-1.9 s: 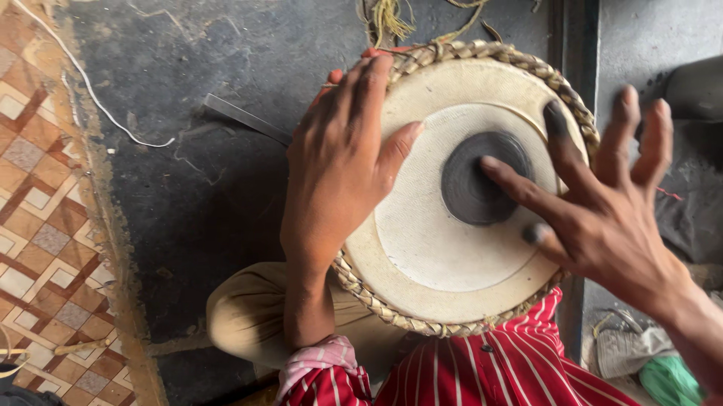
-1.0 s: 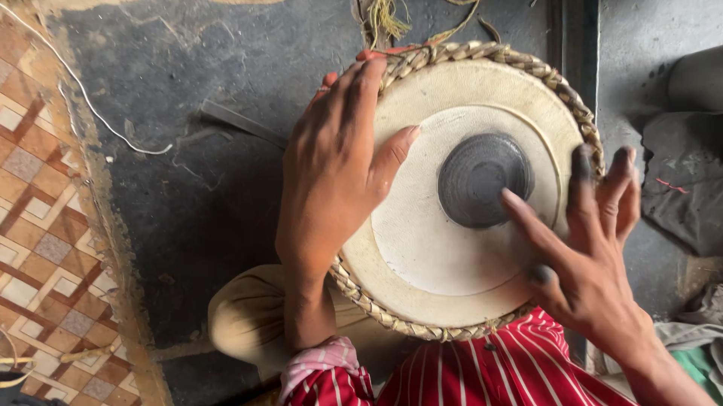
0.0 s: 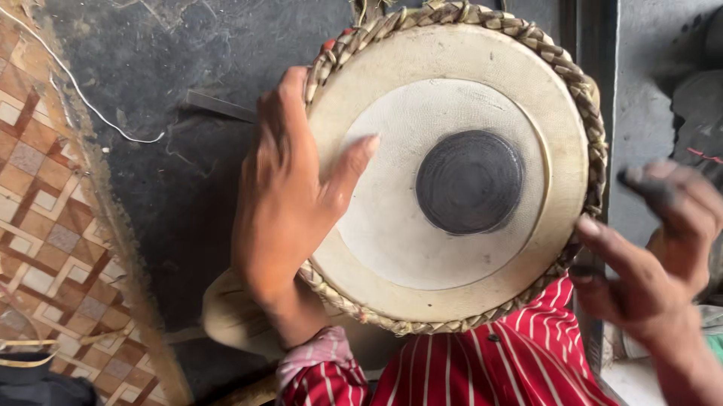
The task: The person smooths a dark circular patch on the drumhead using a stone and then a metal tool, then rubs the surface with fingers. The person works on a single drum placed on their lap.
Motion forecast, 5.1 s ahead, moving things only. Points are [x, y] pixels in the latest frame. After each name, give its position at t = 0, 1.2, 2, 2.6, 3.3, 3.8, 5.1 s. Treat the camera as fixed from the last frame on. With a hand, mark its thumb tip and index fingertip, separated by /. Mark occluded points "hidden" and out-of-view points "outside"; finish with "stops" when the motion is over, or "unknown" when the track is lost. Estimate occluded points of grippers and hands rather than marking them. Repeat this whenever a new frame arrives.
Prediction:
left hand: [376, 148]/[301, 65] [391, 113]/[327, 42] [394, 113]/[326, 46] [391, 113]/[326, 46] [393, 112]/[325, 44] stops
right hand: [574, 259]/[586, 214] [549, 233]/[513, 190] [559, 238]/[512, 193] [575, 243]/[512, 193] [551, 235]/[491, 192] [574, 243]/[515, 185] [524, 266]/[488, 187]

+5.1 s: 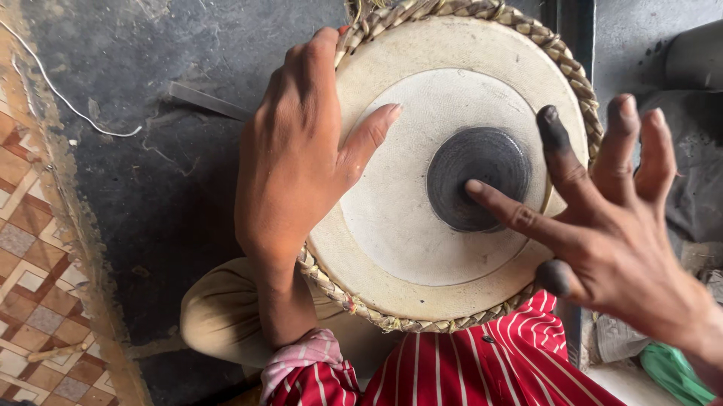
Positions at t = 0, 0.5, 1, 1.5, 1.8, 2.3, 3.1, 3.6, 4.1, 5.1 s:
left hand: [396, 108]/[331, 31] [389, 110]/[327, 32] [388, 111]/[324, 34] [392, 110]/[328, 34] [395, 108]/[331, 31] [394, 106]/[328, 30] [386, 107]/[322, 35] [382, 105]/[318, 37] [382, 102]/[319, 37] [376, 102]/[317, 35]
right hand: [529, 265]/[488, 187] [513, 253]/[484, 185] [495, 266]/[482, 182] [496, 255]/[483, 190] [504, 241]/[489, 187] [500, 250]/[489, 180] [496, 254]/[475, 185] [486, 249]/[482, 178] [481, 245]/[476, 174] [469, 252]/[478, 170]

